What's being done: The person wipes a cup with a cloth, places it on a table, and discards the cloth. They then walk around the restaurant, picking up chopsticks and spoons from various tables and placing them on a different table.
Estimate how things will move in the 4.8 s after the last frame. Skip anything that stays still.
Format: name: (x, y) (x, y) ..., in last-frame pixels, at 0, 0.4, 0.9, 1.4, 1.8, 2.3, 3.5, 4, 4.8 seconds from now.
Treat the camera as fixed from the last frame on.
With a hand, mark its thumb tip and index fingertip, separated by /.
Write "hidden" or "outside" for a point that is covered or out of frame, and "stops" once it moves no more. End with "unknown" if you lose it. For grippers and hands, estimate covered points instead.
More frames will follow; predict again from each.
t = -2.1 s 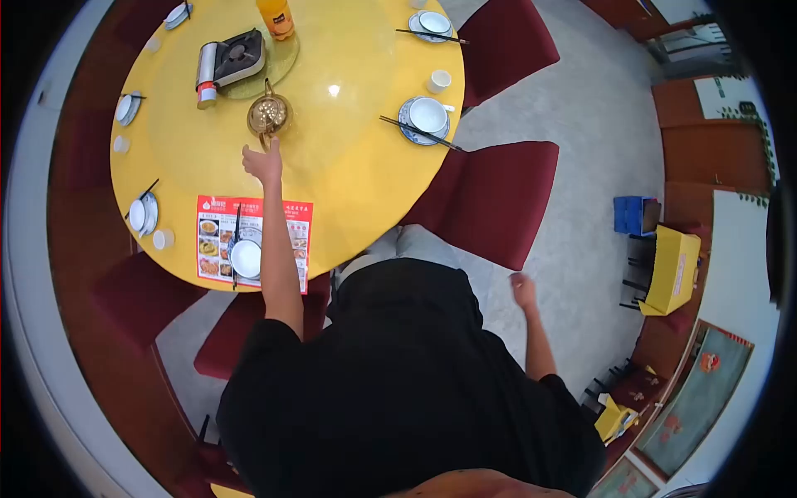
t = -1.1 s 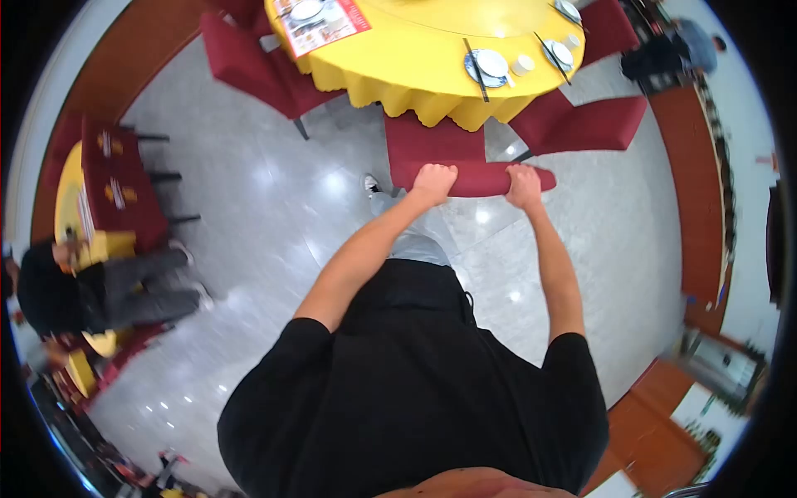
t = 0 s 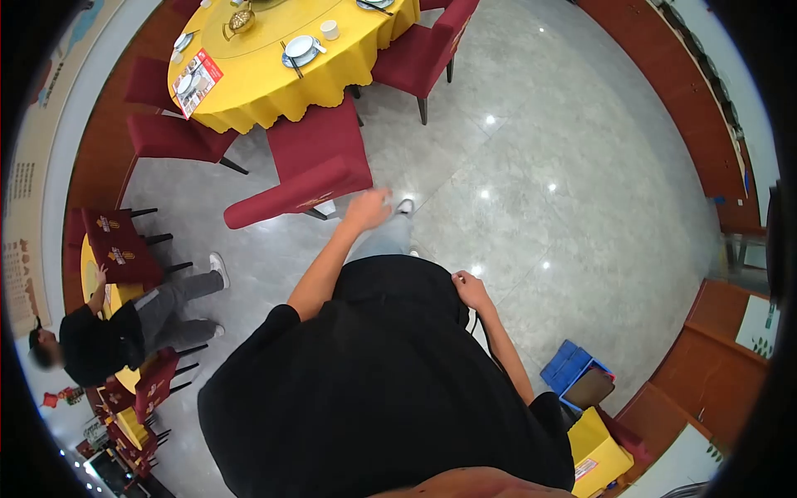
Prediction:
maroon covered dining chair: (423, 52) (423, 52) (423, 52) (423, 52) (423, 52) (423, 52) (463, 45) (472, 28) (459, 9)
left hand: (388, 209)/(385, 196) (394, 196)/(395, 201) (460, 121)/(470, 119) (484, 102)/(480, 107) (497, 81)/(492, 86) (500, 53)/(497, 60) (502, 4)/outside outside outside
right hand: (454, 273)/(456, 279) (505, 223)/(501, 227) (521, 152)/(514, 155) (540, 87)/(536, 97) (549, 81)/(548, 91) (550, 43)/(546, 46) (551, 12)/(554, 23) unknown

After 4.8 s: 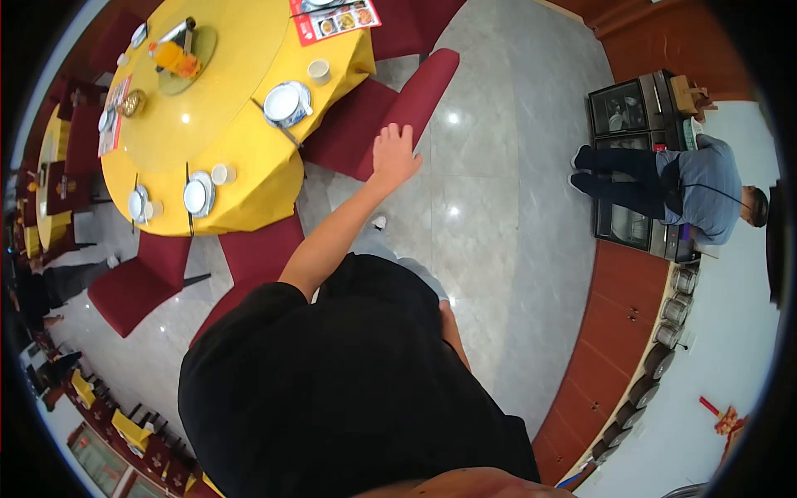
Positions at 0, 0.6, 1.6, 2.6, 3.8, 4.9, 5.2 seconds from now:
maroon covered dining chair: (380, 122) (385, 112) (408, 118) stops
maroon covered dining chair: (411, 25) (411, 25) (411, 25) outside outside stops
left hand: (417, 157)/(408, 128) (426, 126)/(414, 110) (495, 29)/(489, 27) outside outside outside outside

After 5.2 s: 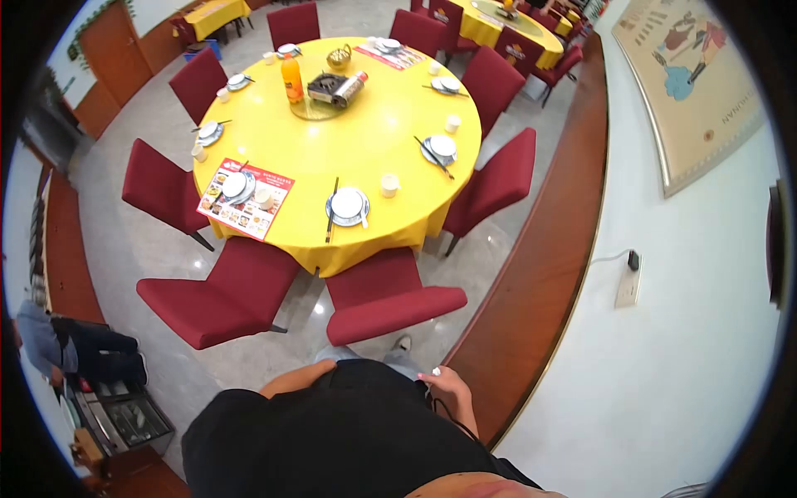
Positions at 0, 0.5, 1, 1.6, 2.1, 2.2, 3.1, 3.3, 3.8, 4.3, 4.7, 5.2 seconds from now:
small black tissue packet: hidden hidden hidden (330, 325) (385, 319) (384, 327) (381, 334) (381, 335) (387, 334) (385, 337) (359, 344) hidden
white folded tissue: hidden hidden hidden hidden hidden hidden hidden hidden (403, 339) (397, 342) (384, 346) (438, 308)
left hand: (347, 367)/(342, 369) (371, 371)/(368, 369) (363, 379)/(362, 364) (325, 331)/(326, 317) (383, 313)/(383, 317) (383, 322)/(379, 323) (379, 323)/(382, 324) (379, 323)/(380, 324) (382, 320)/(384, 322) (376, 325)/(382, 327) (346, 331)/(358, 336) (355, 382)/(353, 376)
right hand: (423, 377)/(435, 379) (437, 346)/(443, 349) (435, 324)/(435, 331) (394, 313)/(389, 318) (388, 321)/(389, 309) (389, 329)/(390, 320) (390, 342)/(397, 348) (391, 344)/(397, 343) (407, 340)/(404, 336) (405, 342)/(402, 338) (399, 348)/(398, 345) (447, 294)/(439, 297)

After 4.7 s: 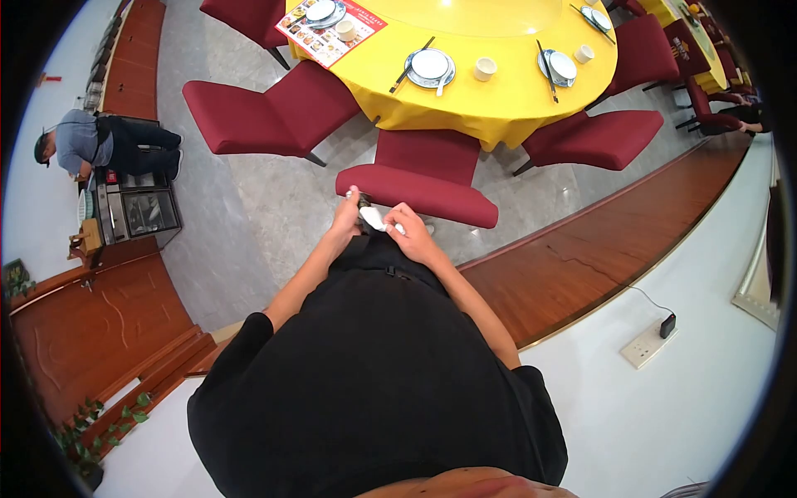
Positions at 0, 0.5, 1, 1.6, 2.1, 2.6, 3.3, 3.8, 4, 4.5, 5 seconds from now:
white folded tissue: (375, 218) (458, 213) (502, 170) (528, 131) (526, 75) (498, 57) (499, 59) (495, 59) (488, 52) (482, 52) (495, 56)
left hand: (353, 185)/(364, 196) (336, 240)/(340, 233) (355, 239)/(363, 240) (443, 252)/(438, 253) (463, 247)/(460, 253) (504, 232)/(511, 235) (512, 234)/(509, 239) (519, 229)/(521, 233) (519, 229)/(522, 232) (532, 227)/(529, 225) (534, 193)/(531, 193)
right hand: (388, 229)/(389, 225) (476, 204)/(466, 202) (522, 164)/(514, 163) (536, 123)/(534, 125) (521, 73)/(527, 73) (500, 67)/(496, 59) (509, 64)/(504, 54) (498, 64)/(495, 58) (491, 56)/(489, 53) (488, 54)/(483, 52) (500, 60)/(497, 56)

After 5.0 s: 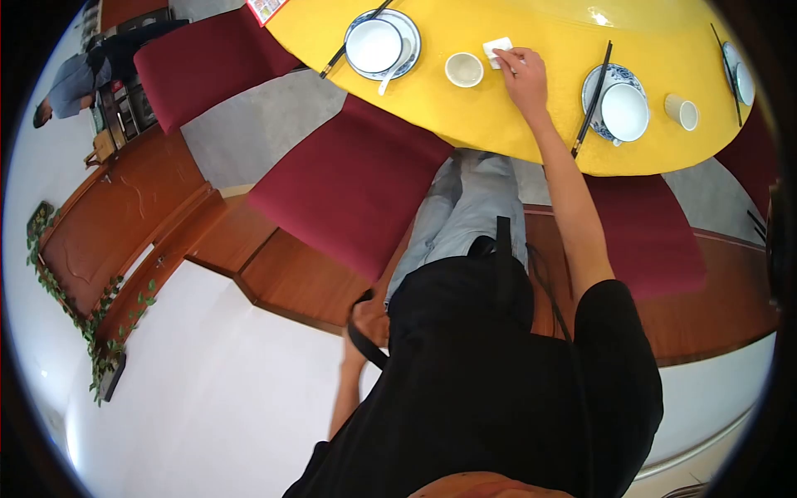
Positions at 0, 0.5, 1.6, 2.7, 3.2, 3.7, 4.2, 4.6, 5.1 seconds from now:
white folded tissue: (497, 51) (499, 50) (458, 75) (472, 66) (503, 80) (493, 101) (483, 121) (473, 29) (484, 159)
white paper cup: (464, 70) (464, 70) (437, 115) (431, 128) (433, 129) (438, 131) (439, 129) (434, 128) (435, 118)
left hand: (381, 320)/(383, 315) (466, 100)/(460, 46) (443, 129)/(424, 103) (437, 142)/(416, 116) (438, 143)/(418, 116) (444, 144)/(425, 118) (447, 142)/(429, 117) (446, 144)/(425, 115) (446, 134)/(424, 104)
right hand: (504, 60)/(500, 51) (503, 58)/(501, 49) (472, 82)/(464, 75) (491, 69)/(472, 59) (513, 70)/(508, 72) (460, 34)/(464, 23) (486, 130)/(489, 116) (480, 37)/(479, 28) (492, 161)/(489, 154)

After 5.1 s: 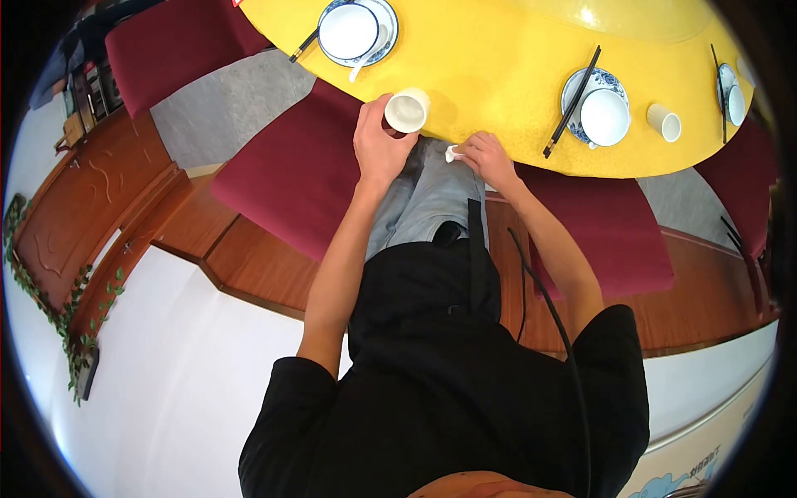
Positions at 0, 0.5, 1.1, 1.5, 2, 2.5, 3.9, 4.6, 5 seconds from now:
maroon covered dining chair: (608, 234) (608, 234) (608, 234) (608, 234) (608, 234) (608, 234) (603, 257) (611, 248) (626, 263)
white folded tissue: (453, 153) (445, 162) (435, 171) (478, 177) (506, 209) (488, 232) hidden hidden (671, 326)
white paper cup: (406, 111) (395, 111) (404, 112) (444, 62) (449, 48) stops
left hand: (416, 129)/(395, 97) (409, 130)/(383, 98) (419, 132)/(391, 102) (457, 82)/(434, 54) (428, 97)/(405, 68) (273, 240)/(251, 237) (546, 340)/(563, 323) (568, 317)/(583, 306) (565, 321)/(584, 302)
right hand: (462, 156)/(459, 148) (435, 13)/(433, 8) (442, 174)/(440, 169) (478, 176)/(474, 170) (498, 196)/(495, 210) (484, 225)/(483, 214) (622, 318)/(634, 304) (645, 306)/(650, 303) (668, 332)/(669, 324)

